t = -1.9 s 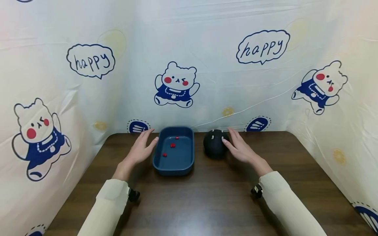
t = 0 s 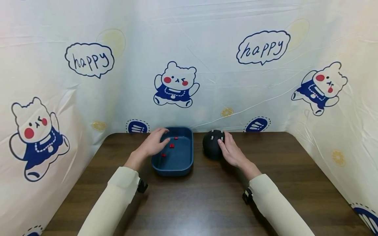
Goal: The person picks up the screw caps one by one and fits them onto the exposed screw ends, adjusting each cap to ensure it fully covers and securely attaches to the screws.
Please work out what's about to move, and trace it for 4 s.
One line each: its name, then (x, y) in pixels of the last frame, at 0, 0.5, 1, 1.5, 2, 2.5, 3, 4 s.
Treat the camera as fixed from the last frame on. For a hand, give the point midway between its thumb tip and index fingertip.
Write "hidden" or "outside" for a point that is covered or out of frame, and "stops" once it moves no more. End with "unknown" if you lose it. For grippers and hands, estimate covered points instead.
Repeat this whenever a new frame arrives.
left hand: (164, 135) (168, 133) (169, 132) (171, 133) (171, 134) (171, 137) stops

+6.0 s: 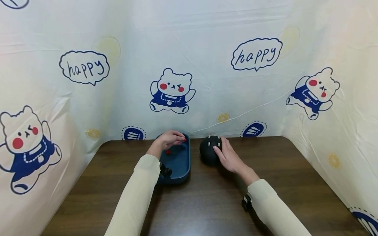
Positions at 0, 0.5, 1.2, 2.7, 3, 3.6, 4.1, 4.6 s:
small red screw cap: (185, 140) (187, 136) (190, 132) (200, 130) (203, 130) (209, 131) (213, 132) (215, 133)
left hand: (179, 139) (181, 135) (183, 131) (195, 129) (198, 129) (204, 130) (209, 131) (211, 132)

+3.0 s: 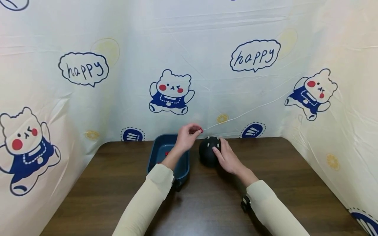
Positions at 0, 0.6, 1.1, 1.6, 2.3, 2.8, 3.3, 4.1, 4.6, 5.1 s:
small red screw cap: (202, 131) (208, 132) (212, 133) (214, 134) (218, 136) hidden hidden hidden (218, 138) (218, 138)
left hand: (197, 130) (203, 131) (208, 132) (210, 133) (213, 134) (213, 136) (213, 136) (211, 134) (204, 135) (192, 137)

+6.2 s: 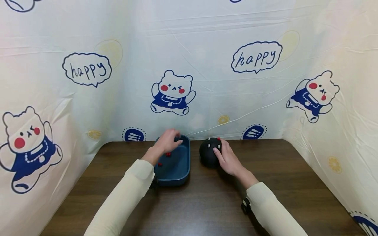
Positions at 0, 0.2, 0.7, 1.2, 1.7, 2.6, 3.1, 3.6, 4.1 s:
left hand: (176, 140) (175, 140) (171, 143) (170, 146) (169, 149) (170, 152) stops

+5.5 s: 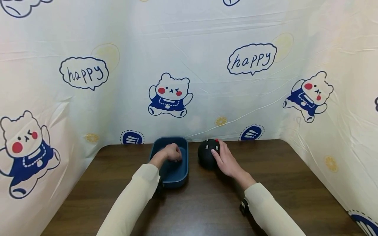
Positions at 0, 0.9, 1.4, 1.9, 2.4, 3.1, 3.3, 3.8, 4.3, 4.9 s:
small red screw cap: hidden (184, 157) (186, 153) (190, 150) (191, 149) (196, 148) (197, 146) (201, 145) (205, 143) (209, 143)
left hand: (175, 158) (179, 155) (180, 152) (184, 149) (185, 148) (190, 146) (191, 145) (196, 144) (199, 143) (203, 142)

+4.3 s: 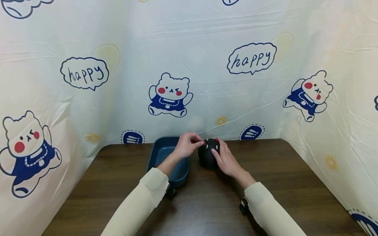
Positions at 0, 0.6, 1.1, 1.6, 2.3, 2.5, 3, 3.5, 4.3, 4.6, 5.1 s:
small red screw cap: (205, 143) (209, 143) (212, 144) (214, 144) (216, 146) stops
left hand: (198, 143) (203, 142) (206, 143) (209, 143) (211, 144) (211, 144) (211, 145) (212, 146) (209, 144) (204, 144) (197, 145)

